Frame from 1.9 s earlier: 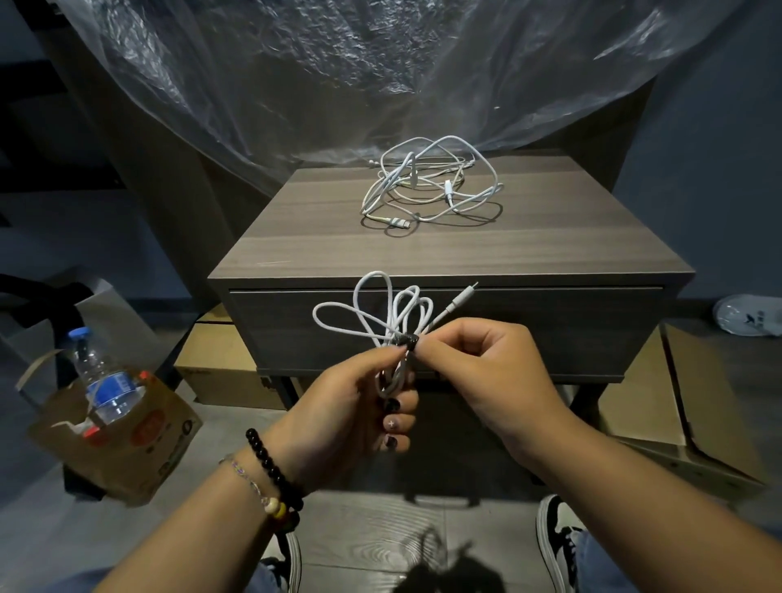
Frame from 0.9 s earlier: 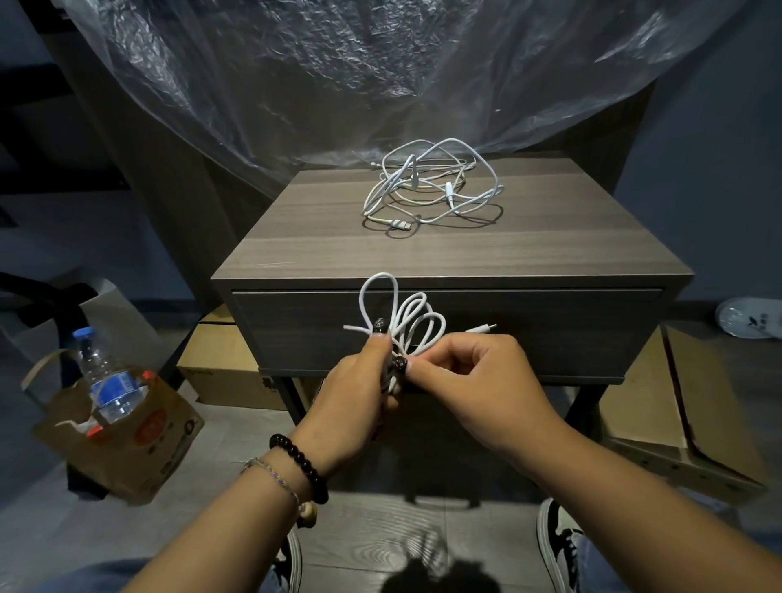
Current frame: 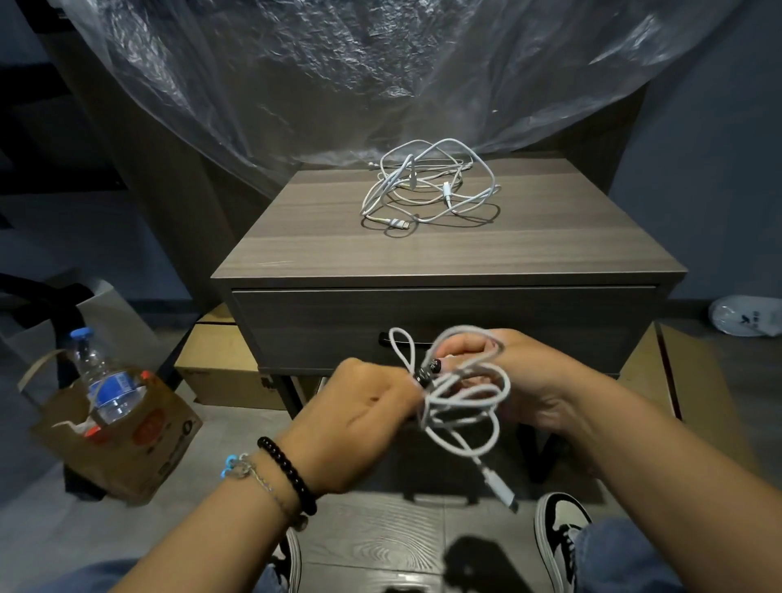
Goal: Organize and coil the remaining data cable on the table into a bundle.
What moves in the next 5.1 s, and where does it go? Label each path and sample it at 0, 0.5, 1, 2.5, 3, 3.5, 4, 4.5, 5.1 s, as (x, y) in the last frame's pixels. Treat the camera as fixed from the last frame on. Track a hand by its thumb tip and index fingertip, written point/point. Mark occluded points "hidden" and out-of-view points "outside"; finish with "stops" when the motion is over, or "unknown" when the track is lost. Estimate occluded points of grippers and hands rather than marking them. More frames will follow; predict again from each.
bundled white data cable: (457, 394) (465, 427) (452, 426) (465, 430) (392, 336) (382, 317) (386, 303) (429, 345) (483, 433)
left hand: (425, 375)/(408, 425) (456, 419)/(411, 439) (449, 420)/(391, 430) (452, 425)/(414, 440) (386, 319)/(390, 391) (363, 312)/(379, 349) (370, 325)/(376, 354) (408, 351)/(416, 338) (441, 427)/(470, 408)
right hand: (434, 377)/(424, 368) (439, 365)/(419, 357) (433, 383)/(423, 364) (441, 385)/(436, 381) (448, 381)/(435, 381) (475, 352)/(469, 365) (476, 339)/(470, 356) (483, 338)/(471, 347) (462, 335)/(467, 349)

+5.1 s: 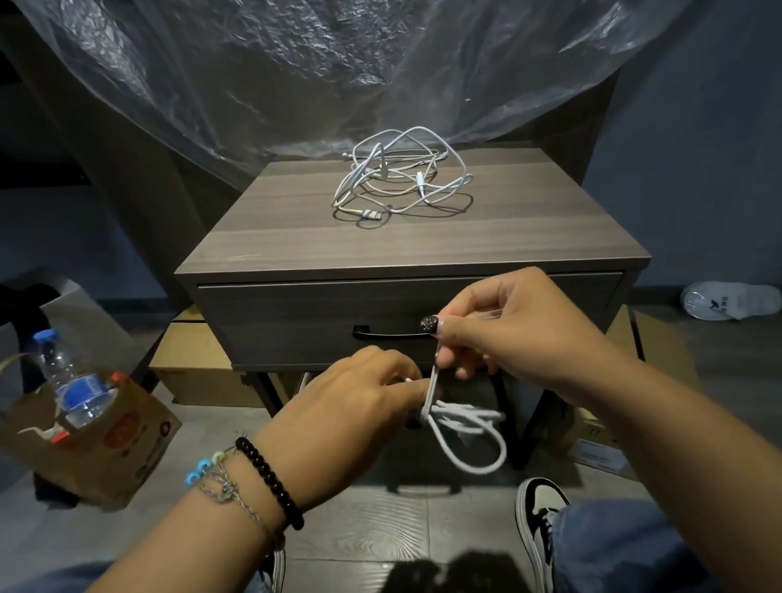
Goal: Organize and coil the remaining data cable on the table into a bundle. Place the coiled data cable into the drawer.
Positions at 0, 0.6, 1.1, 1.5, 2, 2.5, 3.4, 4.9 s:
bundled white data cable: (452, 422) (429, 320) (342, 294) (407, 329) (434, 406) (439, 370) (400, 306) (496, 294)
left hand: (412, 418)/(441, 398) (432, 379)/(418, 323) (347, 321)/(358, 304) (400, 355)/(405, 318) (424, 420)/(445, 380) (398, 400)/(416, 326) (381, 342)/(402, 302) (416, 340)/(414, 315)
right hand: (429, 325)/(434, 339) (426, 329)/(437, 356) (422, 301)/(445, 350) (418, 296)/(444, 345) (407, 330)/(446, 371) (438, 324)/(430, 345) (391, 344)/(392, 303) (496, 304)/(500, 282)

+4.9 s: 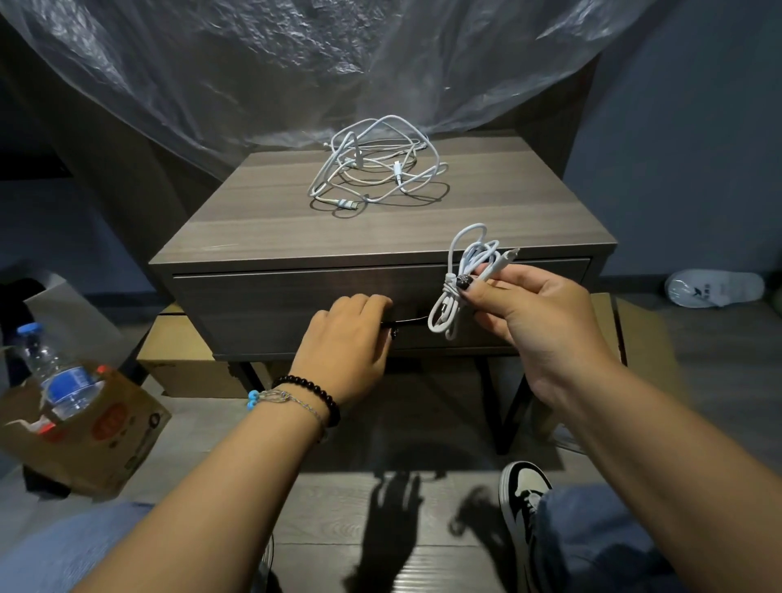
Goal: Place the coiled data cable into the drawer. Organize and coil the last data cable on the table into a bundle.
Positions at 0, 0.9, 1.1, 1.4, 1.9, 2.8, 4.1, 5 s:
bundled white data cable: (462, 280) (440, 300) (407, 315) (338, 289) (286, 334) (274, 343) hidden hidden
wooden drawer with black handle: (386, 309) (383, 372) (377, 401) (351, 442) (351, 442) (351, 442) (383, 337) (384, 310)
left hand: (389, 327)/(389, 302) (401, 411)/(390, 378) (395, 440)/(388, 402) (271, 375)/(279, 352) (213, 366)/(217, 352) (215, 390)/(222, 370) (300, 323)/(268, 247) (321, 256)/(294, 222)
right hand: (462, 290)/(466, 268) (455, 296)/(488, 302) (424, 307)/(454, 319) (354, 282)/(380, 282) (276, 325)/(292, 319) (275, 356)/(297, 349) (397, 316)/(410, 234) (397, 250)/(402, 219)

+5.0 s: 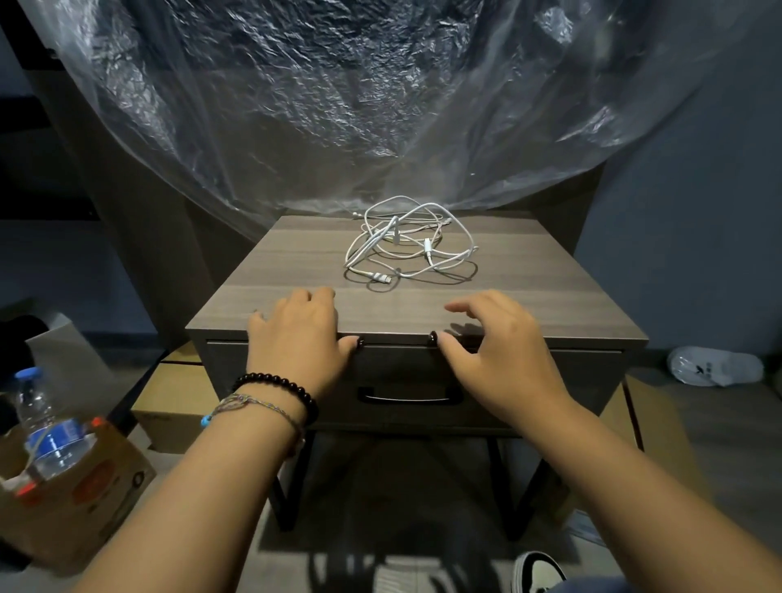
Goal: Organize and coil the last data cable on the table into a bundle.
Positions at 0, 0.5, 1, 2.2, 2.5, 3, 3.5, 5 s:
white data cable: (415, 241) (415, 241) (412, 247) (457, 281) (424, 357) (399, 384) (392, 408) (362, 451)
left hand: (360, 332)/(333, 295) (371, 309)/(347, 257) (368, 298)/(340, 225) (337, 296)/(338, 288) (332, 316)/(332, 348) (341, 314)/(352, 335) (323, 291)/(338, 324) (243, 304)/(272, 313)
right hand: (438, 333)/(443, 303) (436, 245)/(462, 187) (448, 251)/(445, 247) (532, 245)/(514, 257) (498, 324)/(488, 326) (439, 354)/(441, 385) (404, 329)/(378, 346) (366, 443)/(360, 482)

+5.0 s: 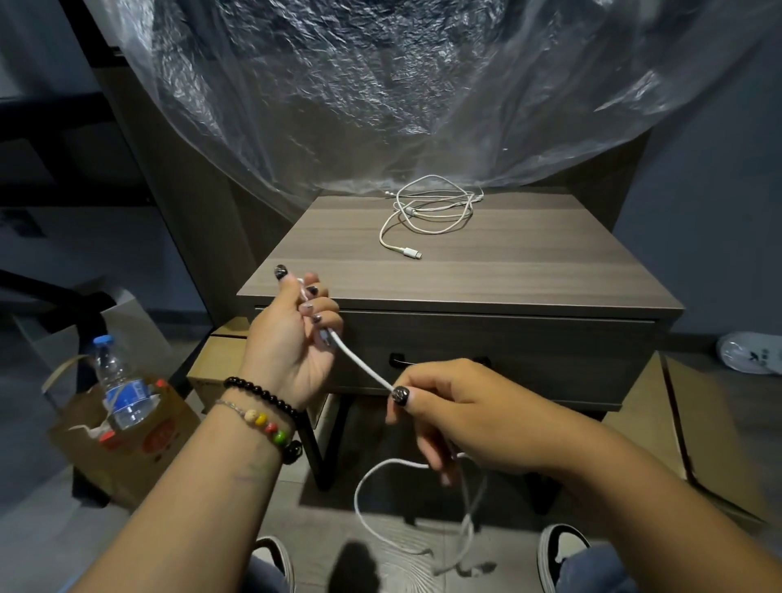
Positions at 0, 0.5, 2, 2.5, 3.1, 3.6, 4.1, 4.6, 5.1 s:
white data cable: (393, 403) (443, 410) (442, 369) (435, 380) (407, 390) (362, 380) (381, 400) (405, 401) (432, 412)
left hand: (288, 269)/(314, 276) (393, 318)/(412, 350) (399, 329)/(407, 353) (425, 324)/(433, 350) (351, 293)/(369, 315) (290, 288)/(320, 318) (327, 284)/(326, 324) (405, 338)/(434, 345) (447, 370)/(474, 398)
right hand: (398, 389)/(392, 421) (462, 383)/(450, 387) (492, 343)/(483, 357) (439, 381)/(430, 393) (427, 414)/(416, 407) (411, 421)/(373, 407) (460, 389)/(466, 402) (461, 361)/(456, 364) (471, 354)/(468, 358)

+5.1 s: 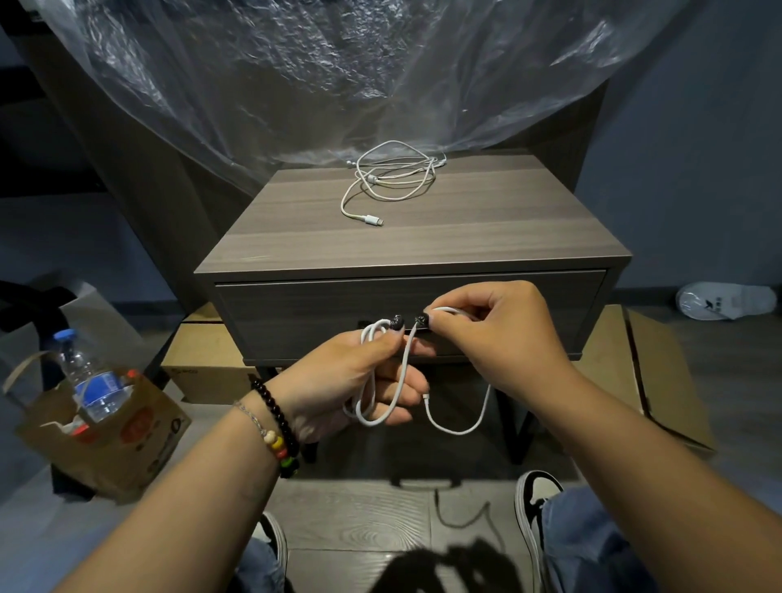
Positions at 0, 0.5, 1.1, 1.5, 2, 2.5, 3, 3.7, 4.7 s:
white data cable: (393, 369) (392, 357) (344, 298) (373, 307) (365, 338) (346, 323) (286, 331) (365, 362) (353, 321)
left hand: (406, 328)/(434, 353) (416, 330)/(400, 375) (324, 261)/(319, 304) (369, 299)/(356, 334) (338, 271)/(392, 329) (331, 281)/(358, 305) (242, 257)/(271, 284) (365, 295)/(376, 354) (356, 284)/(365, 325)
right hand: (428, 311)/(423, 314) (427, 310)/(433, 313) (446, 298)/(447, 330) (446, 290)/(436, 317) (402, 337)/(383, 331) (369, 364)/(365, 362) (379, 388)/(382, 413) (404, 337)/(403, 339) (475, 292)/(470, 309)

